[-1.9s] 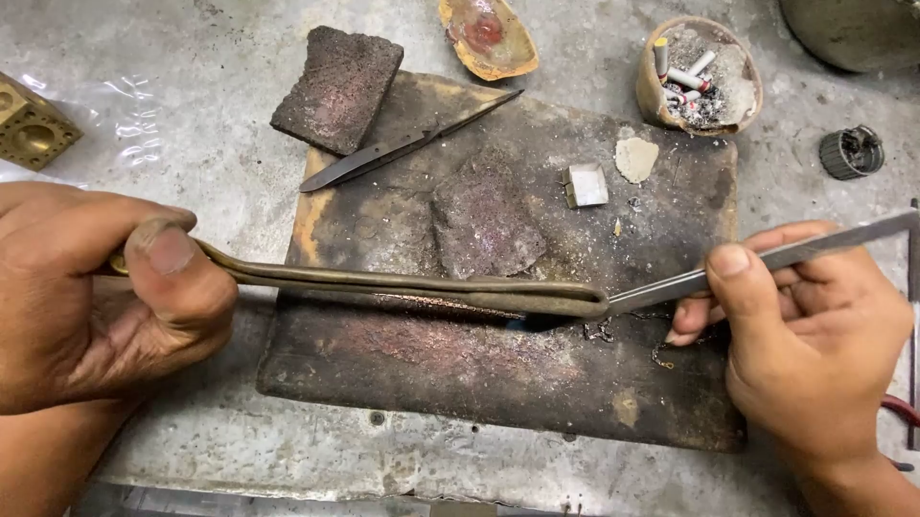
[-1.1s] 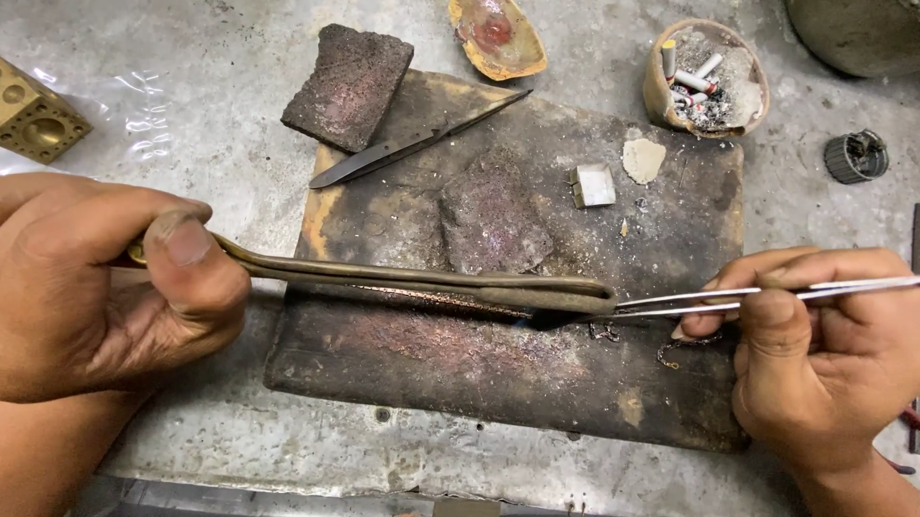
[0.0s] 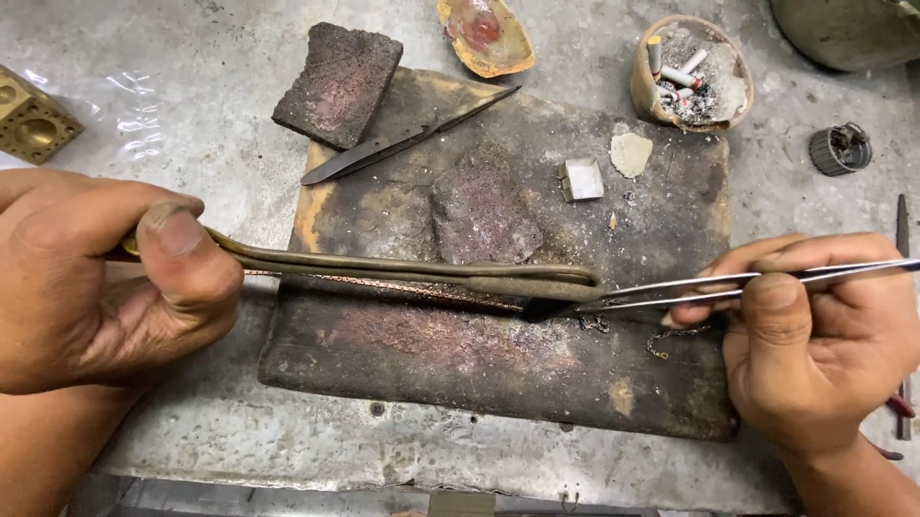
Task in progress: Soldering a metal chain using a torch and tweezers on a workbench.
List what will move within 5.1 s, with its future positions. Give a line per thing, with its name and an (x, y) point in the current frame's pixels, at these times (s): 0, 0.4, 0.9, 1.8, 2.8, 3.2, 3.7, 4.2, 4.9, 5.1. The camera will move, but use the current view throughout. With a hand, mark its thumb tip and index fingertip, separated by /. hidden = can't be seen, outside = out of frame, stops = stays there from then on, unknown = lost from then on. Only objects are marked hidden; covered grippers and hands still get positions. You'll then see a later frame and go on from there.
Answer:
brass gas torch: (359, 267) (362, 266) (361, 266) (361, 216) (369, 281) (360, 230) outside outside hidden hidden
long silver tweezers: (750, 284) (750, 285) (747, 288) (758, 285) (785, 254) (760, 265) (718, 222) (732, 234) (784, 249) (773, 251)
left hand: (179, 216)/(179, 218) (178, 212)/(184, 220) (180, 212)/(180, 214) (142, 181)/(156, 154) (115, 250)/(136, 204) (107, 217)/(100, 154) outside outside (390, 187)/(361, 179) (404, 246)/(378, 228)
right hand: (773, 275)/(781, 267) (752, 271)/(764, 271) (747, 275)/(764, 269) (783, 269)/(790, 268) (759, 258)/(764, 252) (768, 259)/(772, 251) (761, 220)/(763, 203) (746, 232)/(775, 222) (755, 259)/(760, 247) (743, 260)/(752, 248)

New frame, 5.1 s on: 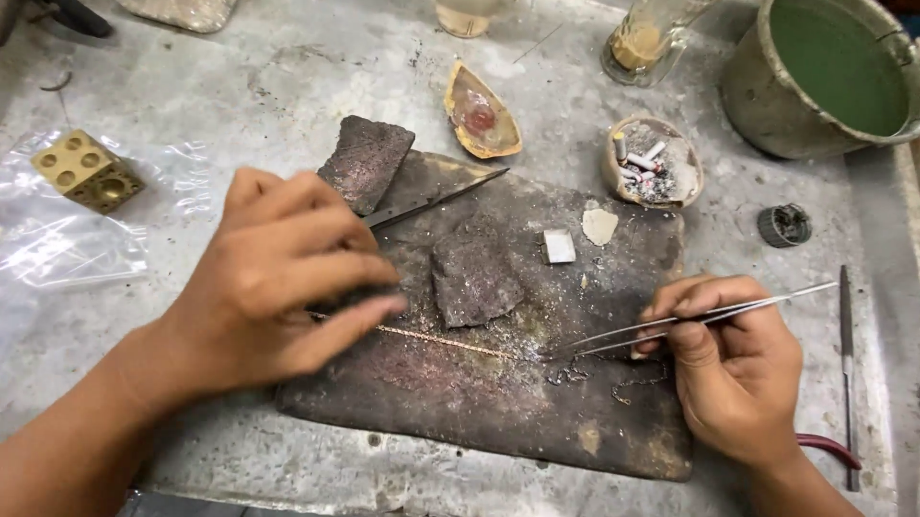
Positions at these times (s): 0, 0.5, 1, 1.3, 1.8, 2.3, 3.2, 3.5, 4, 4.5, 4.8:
long silver tweezers: (701, 319) (690, 322) (679, 334) (684, 336) (670, 351) (686, 367) (676, 352) (666, 333) (649, 336) (654, 374) (658, 370)
dark cross-lock tweezers: (424, 200) (424, 200) (424, 200) (424, 200) (408, 212) (404, 306) (418, 351) (420, 354) (419, 351) stops
copper-coloured metal chain: (410, 333) (410, 333) (410, 333) (410, 333) (382, 331) (384, 332) (394, 334) (394, 333) stops
left hand: (403, 304)/(383, 289) (400, 326)/(392, 312) (393, 324)/(373, 313) (366, 240)/(330, 216) (348, 224)/(320, 230) (328, 285)/(310, 298) (365, 357)/(350, 347) (366, 359)/(328, 367) (368, 356)/(328, 359) (354, 357)/(319, 358) (355, 351)/(309, 358)
right hand: (679, 325)/(687, 315) (682, 329)/(687, 318) (668, 340)/(680, 327) (672, 344)/(686, 330) (679, 356)/(698, 339) (680, 359)/(698, 346) (674, 341)/(690, 338) (666, 315)/(678, 324) (663, 314)/(675, 326) (688, 386)/(710, 365) (697, 384)/(714, 369)

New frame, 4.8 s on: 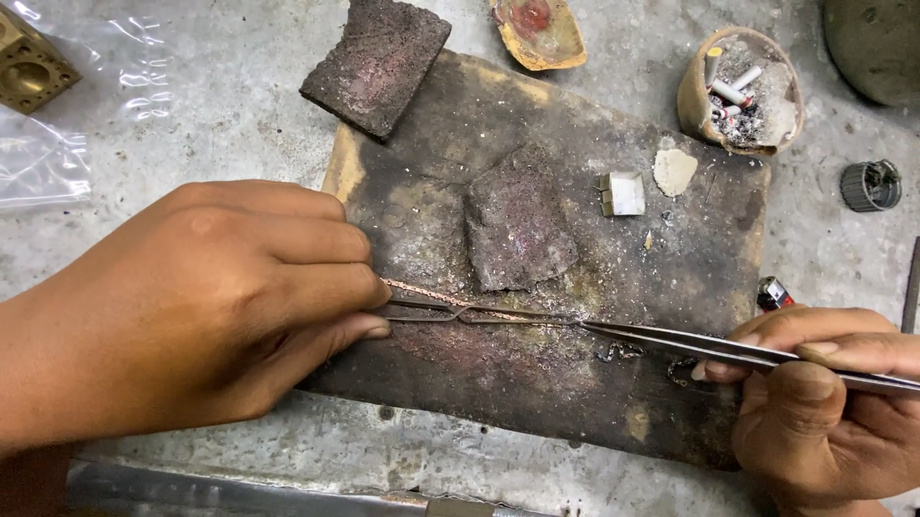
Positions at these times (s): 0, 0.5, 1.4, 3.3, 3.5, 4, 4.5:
brass gas torch: hidden hidden hidden hidden hidden (328, 208) (349, 237)
long silver tweezers: (755, 356) (754, 353) (765, 343) hidden outside outside outside
red lighter: (775, 294) (775, 294) (775, 294) outside outside (831, 490) (746, 465)
copper-coloured metal chain: (414, 289) (415, 290) (422, 287) (391, 270) stops
left hand: (389, 321)/(325, 326) (389, 319)/(324, 328) (395, 332)/(366, 310) outside unknown
right hand: (817, 381)/(830, 361) (808, 376)/(830, 359) (823, 361)/(831, 337) outside/(908, 334) outside outside/(747, 402) (782, 488)/(747, 354)

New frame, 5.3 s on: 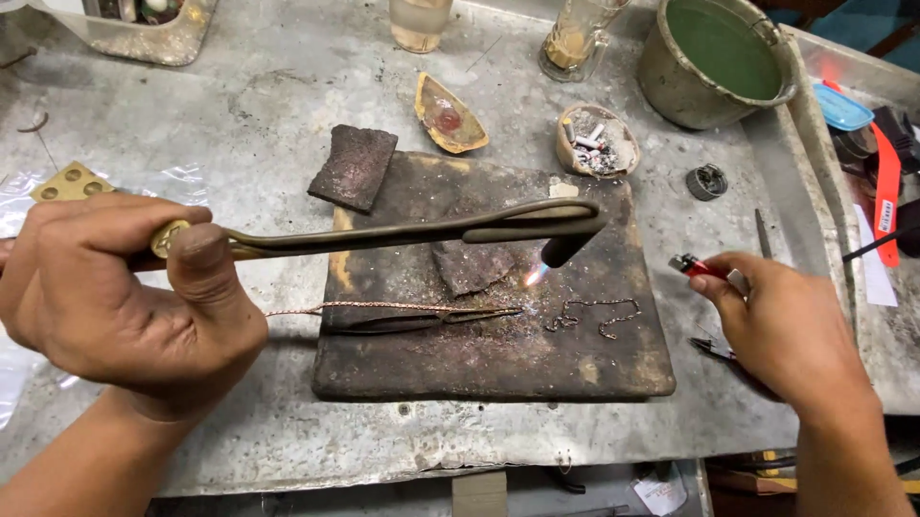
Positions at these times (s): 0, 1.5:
brass gas torch: (359, 238) (390, 284)
left hand: (202, 226)/(183, 225) (249, 258)/(235, 243)
right hand: (695, 277)/(705, 270) (642, 256)/(650, 249)

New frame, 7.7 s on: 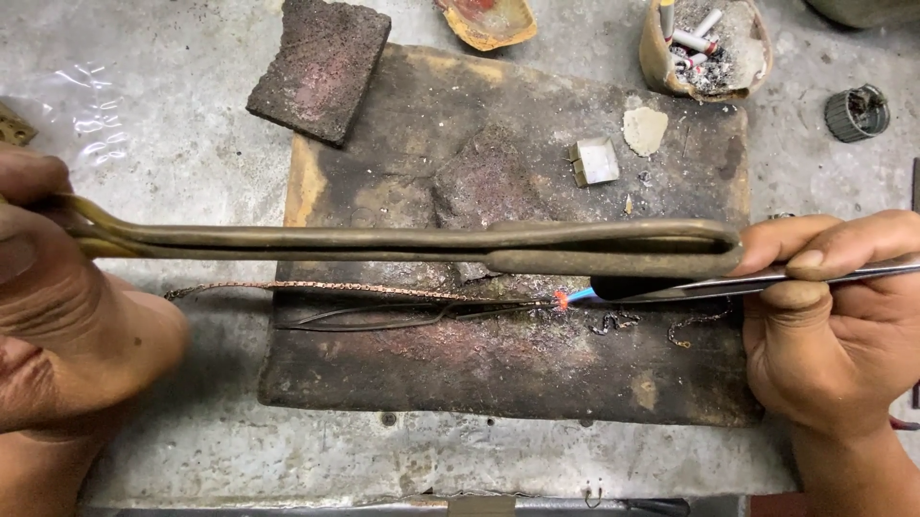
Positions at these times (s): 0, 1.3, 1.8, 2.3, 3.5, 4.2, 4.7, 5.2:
brass gas torch: hidden hidden hidden (365, 210) (365, 241) (360, 204) (359, 206) (362, 242)

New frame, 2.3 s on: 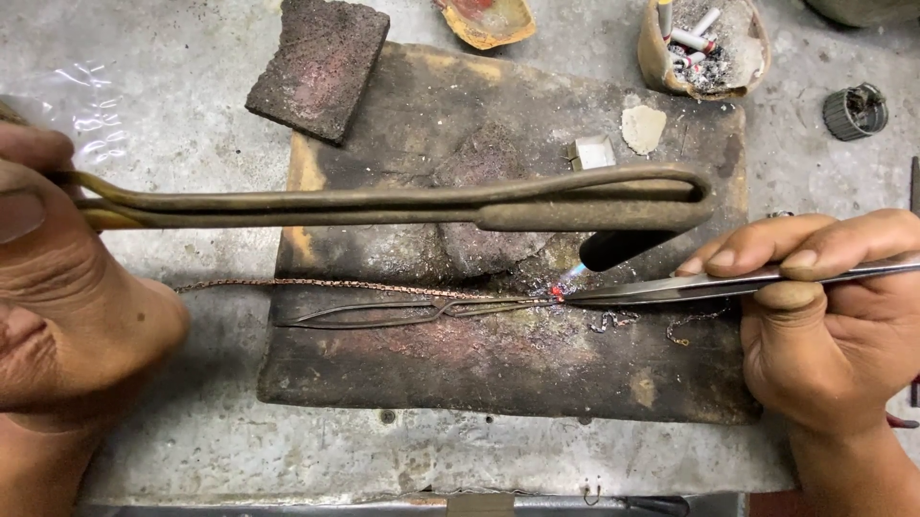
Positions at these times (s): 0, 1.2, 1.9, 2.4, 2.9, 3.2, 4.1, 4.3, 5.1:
brass gas torch: (367, 208) (367, 239) (361, 201) (361, 204) (364, 239) (366, 251) (361, 225) (354, 208) (364, 237)
long silver tweezers: (747, 283) (758, 282) (751, 282) (752, 281) (768, 279) (780, 279) (760, 280) (760, 279) (798, 236)
left hand: (18, 182)/(70, 200) outside/(78, 240) (28, 165)/(99, 192) (32, 167)/(99, 191) (24, 196)/(103, 189) (23, 218)/(99, 193) (38, 188)/(96, 195) (39, 165)/(97, 181) (48, 183)/(117, 186)
right hand: (787, 287)/(819, 269) (786, 280)/(817, 265) (793, 284)/(820, 266) (790, 290)/(819, 266) (787, 281)/(816, 264) (790, 282)/(818, 263) (788, 283)/(817, 263) (789, 285)/(820, 265) (850, 243)/(851, 215)

